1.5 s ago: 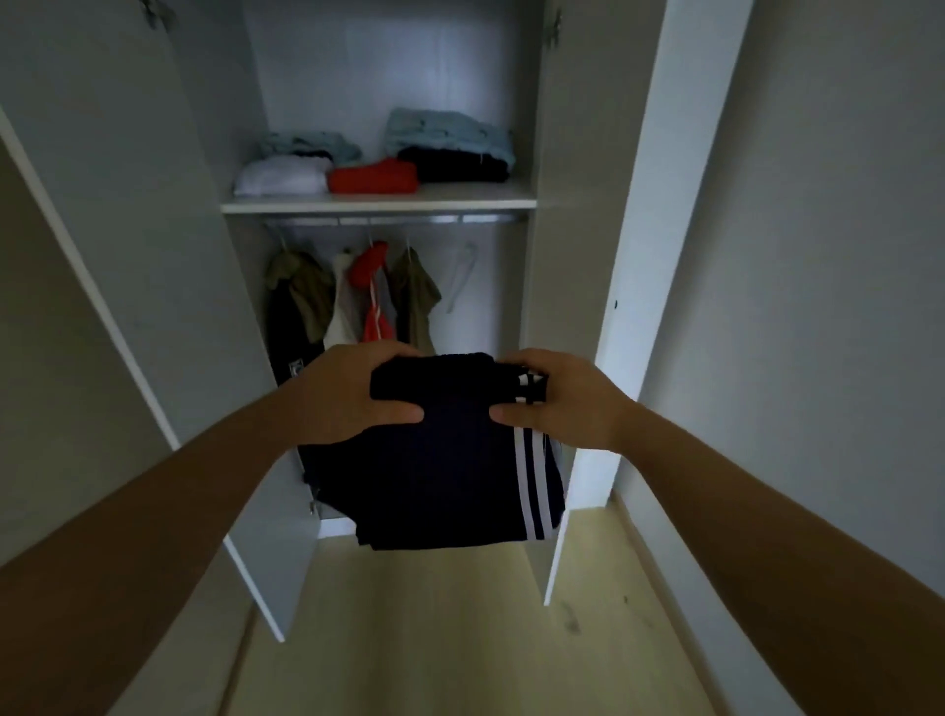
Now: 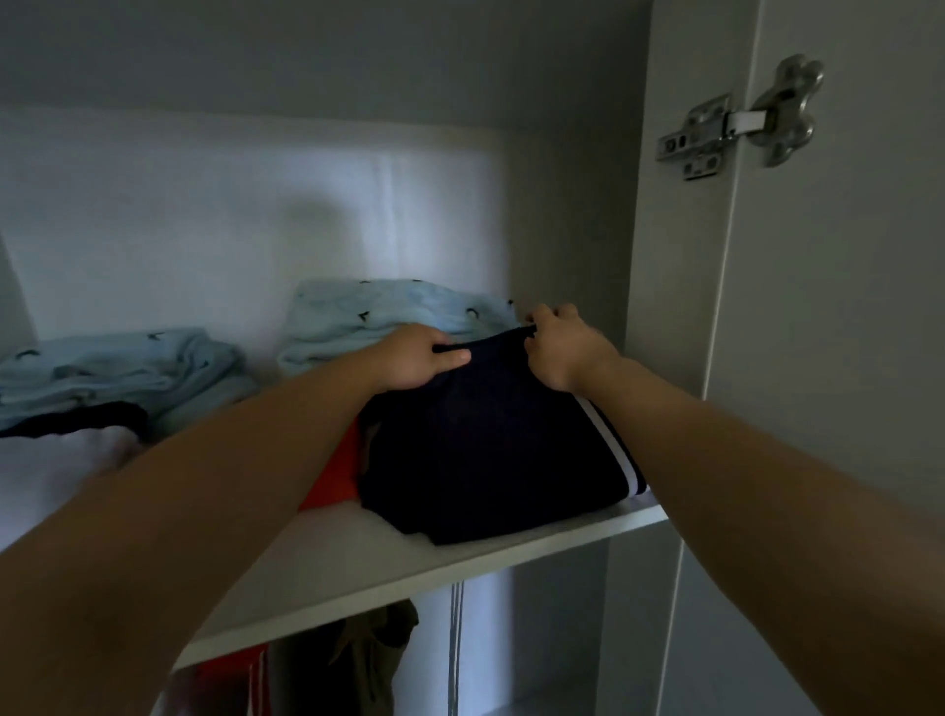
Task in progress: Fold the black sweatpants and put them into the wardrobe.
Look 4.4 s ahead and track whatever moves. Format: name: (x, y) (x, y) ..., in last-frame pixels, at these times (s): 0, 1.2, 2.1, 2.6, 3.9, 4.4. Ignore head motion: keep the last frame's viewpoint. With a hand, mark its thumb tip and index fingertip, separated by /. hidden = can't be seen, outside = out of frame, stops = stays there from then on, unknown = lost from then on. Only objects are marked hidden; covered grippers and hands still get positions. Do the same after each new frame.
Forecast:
dark sweatpants with white stripes: (487, 440) (452, 458) hidden hidden hidden hidden
left hand: (468, 359)/(457, 361) (700, 635)/(653, 620) unknown
right hand: (530, 343)/(534, 318) (797, 583)/(758, 566) unknown

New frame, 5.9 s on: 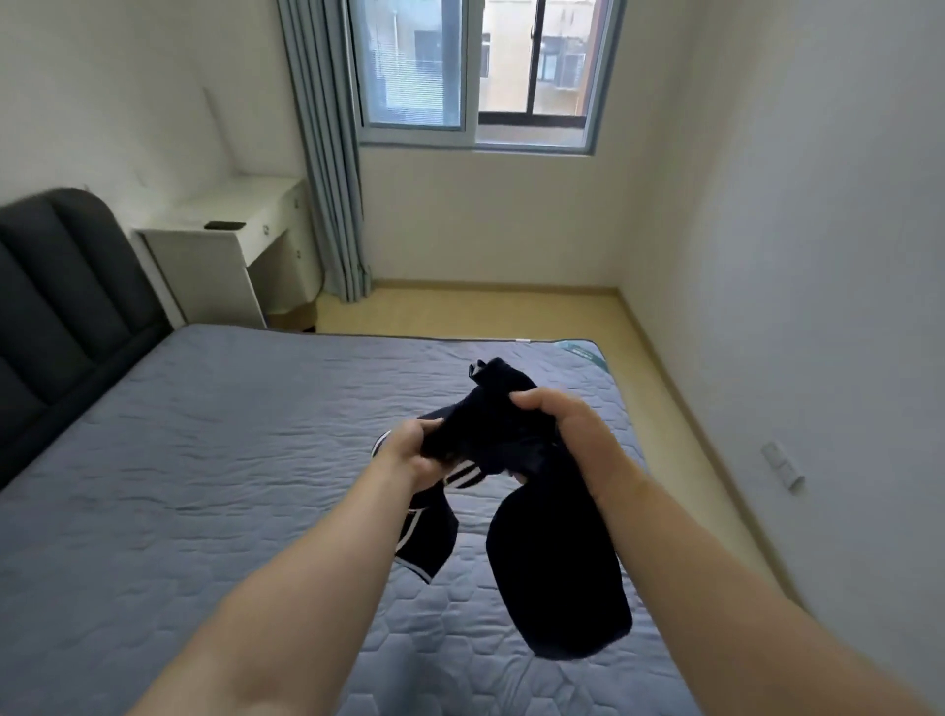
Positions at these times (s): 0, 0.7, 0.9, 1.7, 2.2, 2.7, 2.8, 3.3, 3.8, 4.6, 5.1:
dark sweatpants with white stripes: (524, 495) (492, 412) (482, 428) (536, 459) (573, 472) (544, 419) (546, 406) (525, 374) (520, 369) (527, 362) (538, 364)
left hand: (444, 426)/(467, 420) (488, 331)/(512, 336) (454, 381)/(449, 369) (497, 336)/(515, 325) (549, 372)/(563, 315) (560, 211)/(557, 226) (557, 178)/(551, 199) (480, 139)/(480, 171) (494, 126)/(480, 110) (563, 157)/(538, 206) (531, 204)/(546, 193)
right hand: (506, 406)/(493, 425) (568, 363)/(526, 371) (539, 362)/(527, 353) (562, 362)/(544, 344) (603, 326)/(588, 311) (605, 354)/(636, 355) (614, 339)/(629, 334) (677, 211)/(670, 194) (627, 221)/(556, 254) (587, 179)/(583, 196) (587, 235)/(604, 220)

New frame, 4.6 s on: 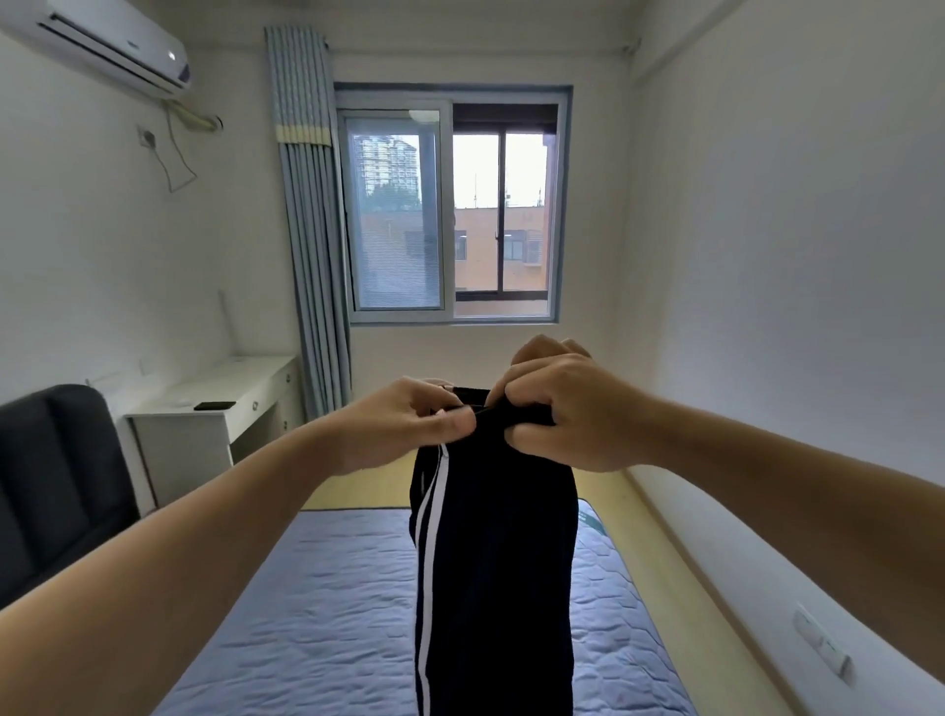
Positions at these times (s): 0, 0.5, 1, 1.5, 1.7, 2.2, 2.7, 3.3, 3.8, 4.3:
dark sweatpants with white stripes: (495, 568) (505, 584) (521, 600) (565, 588) (569, 584) (556, 578) (573, 577) (576, 551) (581, 554) (573, 562)
left hand: (483, 415)/(473, 442) (462, 451)/(475, 439) (473, 455)/(494, 440) (481, 392)/(489, 371) (479, 394)/(494, 357) (504, 398)/(521, 376) (512, 377)/(529, 352) (520, 427)/(515, 411) (540, 415)/(549, 408) (536, 409)/(531, 394)
right hand: (508, 427)/(509, 438) (501, 499)/(518, 479) (539, 466)/(587, 478) (574, 465)/(585, 444) (581, 428)/(584, 409) (621, 444)/(630, 438) (637, 413)/(629, 423) (579, 395)/(621, 404) (586, 395)/(602, 404) (607, 409)/(647, 417)

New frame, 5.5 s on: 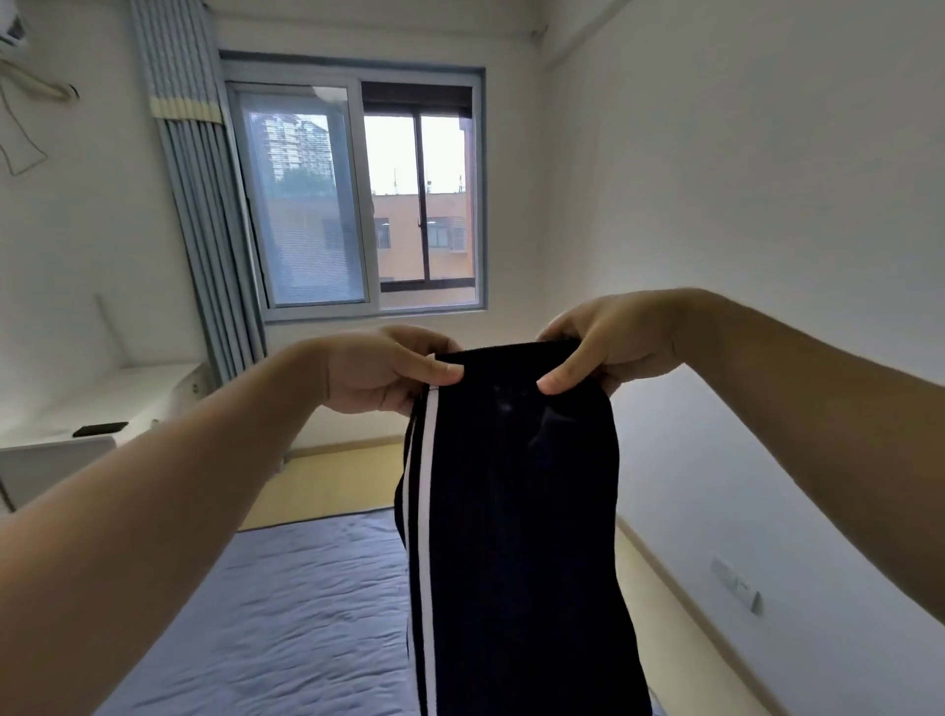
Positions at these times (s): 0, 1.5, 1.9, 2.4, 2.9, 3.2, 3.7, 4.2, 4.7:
dark sweatpants with white stripes: (517, 539) outside outside outside outside outside outside outside outside
left hand: (459, 380)/(469, 381) outside outside outside outside outside outside outside outside
right hand: (549, 396)/(529, 385) outside outside outside outside outside outside outside outside

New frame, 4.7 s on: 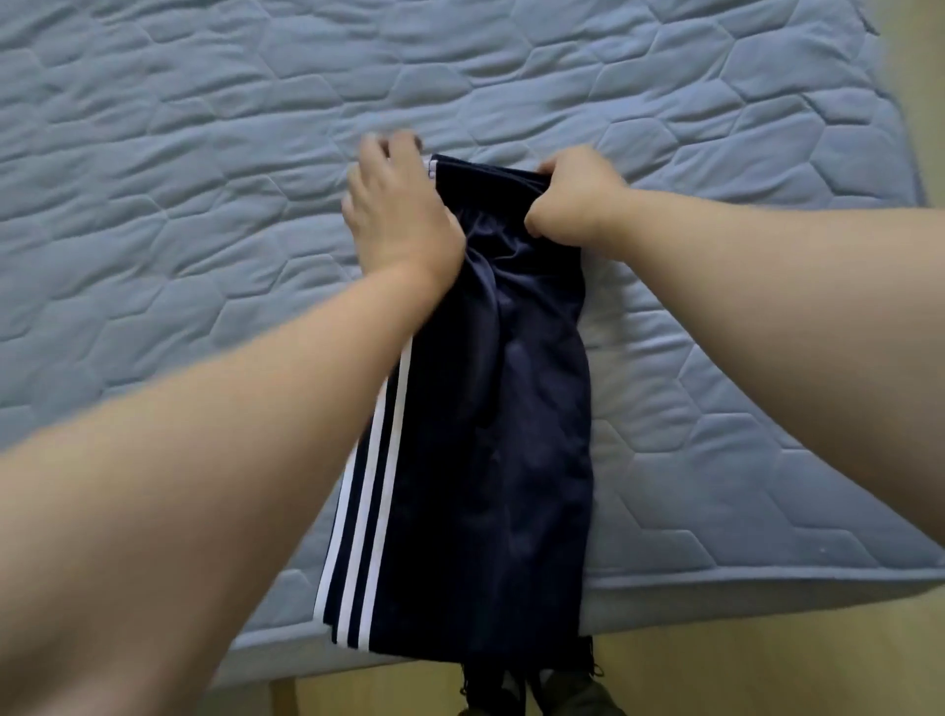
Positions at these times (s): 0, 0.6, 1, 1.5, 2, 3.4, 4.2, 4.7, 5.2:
dark sweatpants with white stripes: (472, 421) (471, 402) (438, 505) (451, 518) (458, 520) hidden hidden hidden hidden
left hand: (436, 214)/(414, 152) (564, 398)/(431, 337) (319, 477)/(369, 489) (426, 627)/(367, 582) (450, 619)/(460, 626) unknown
right hand: (540, 221)/(530, 214) (485, 286)/(492, 264) (492, 594)/(472, 541) outside/(474, 623) (503, 633)/(561, 605) unknown

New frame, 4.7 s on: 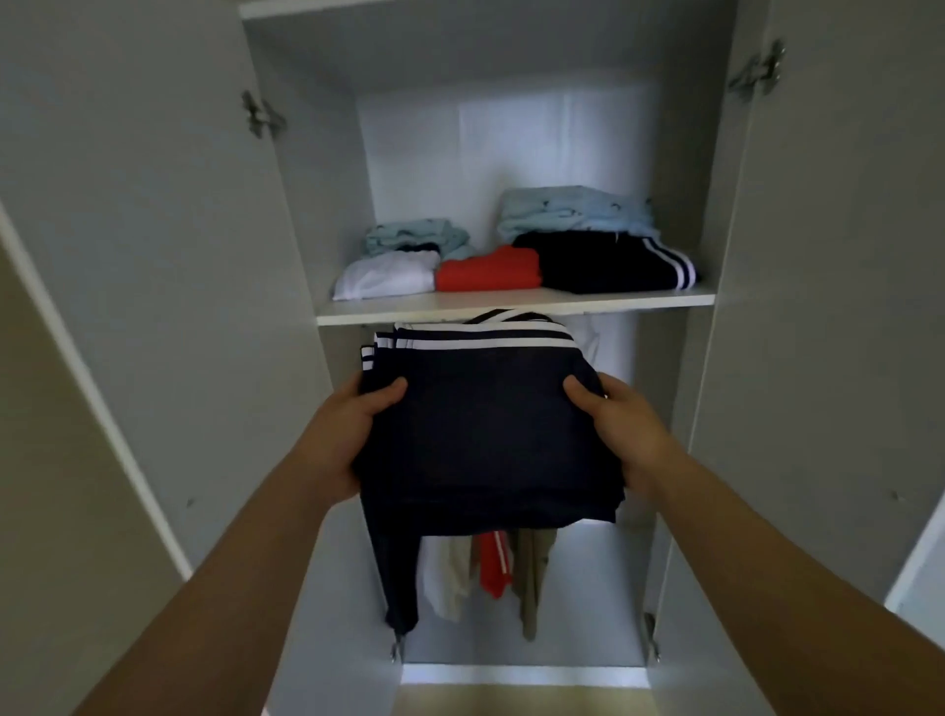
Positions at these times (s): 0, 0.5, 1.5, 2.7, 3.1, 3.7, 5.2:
dark sweatpants with white stripes: (613, 266) (613, 266) (613, 266) (609, 257) (604, 246) (619, 266) (598, 259)
dark sweatpants with white stripes: (487, 425) (511, 280) (488, 271) (467, 258) stops
left hand: (410, 379)/(407, 363) (460, 249)/(459, 245) (498, 261)/(491, 245) (598, 265)/(593, 275) (590, 225)/(596, 240) (591, 254)/(587, 251) (596, 293)/(603, 275)
right hand: (563, 375)/(560, 375) (563, 250)/(559, 255) (514, 245)/(520, 236) (645, 288)/(635, 261) (649, 227)/(662, 213) (655, 236)/(679, 232) (647, 283)/(634, 280)

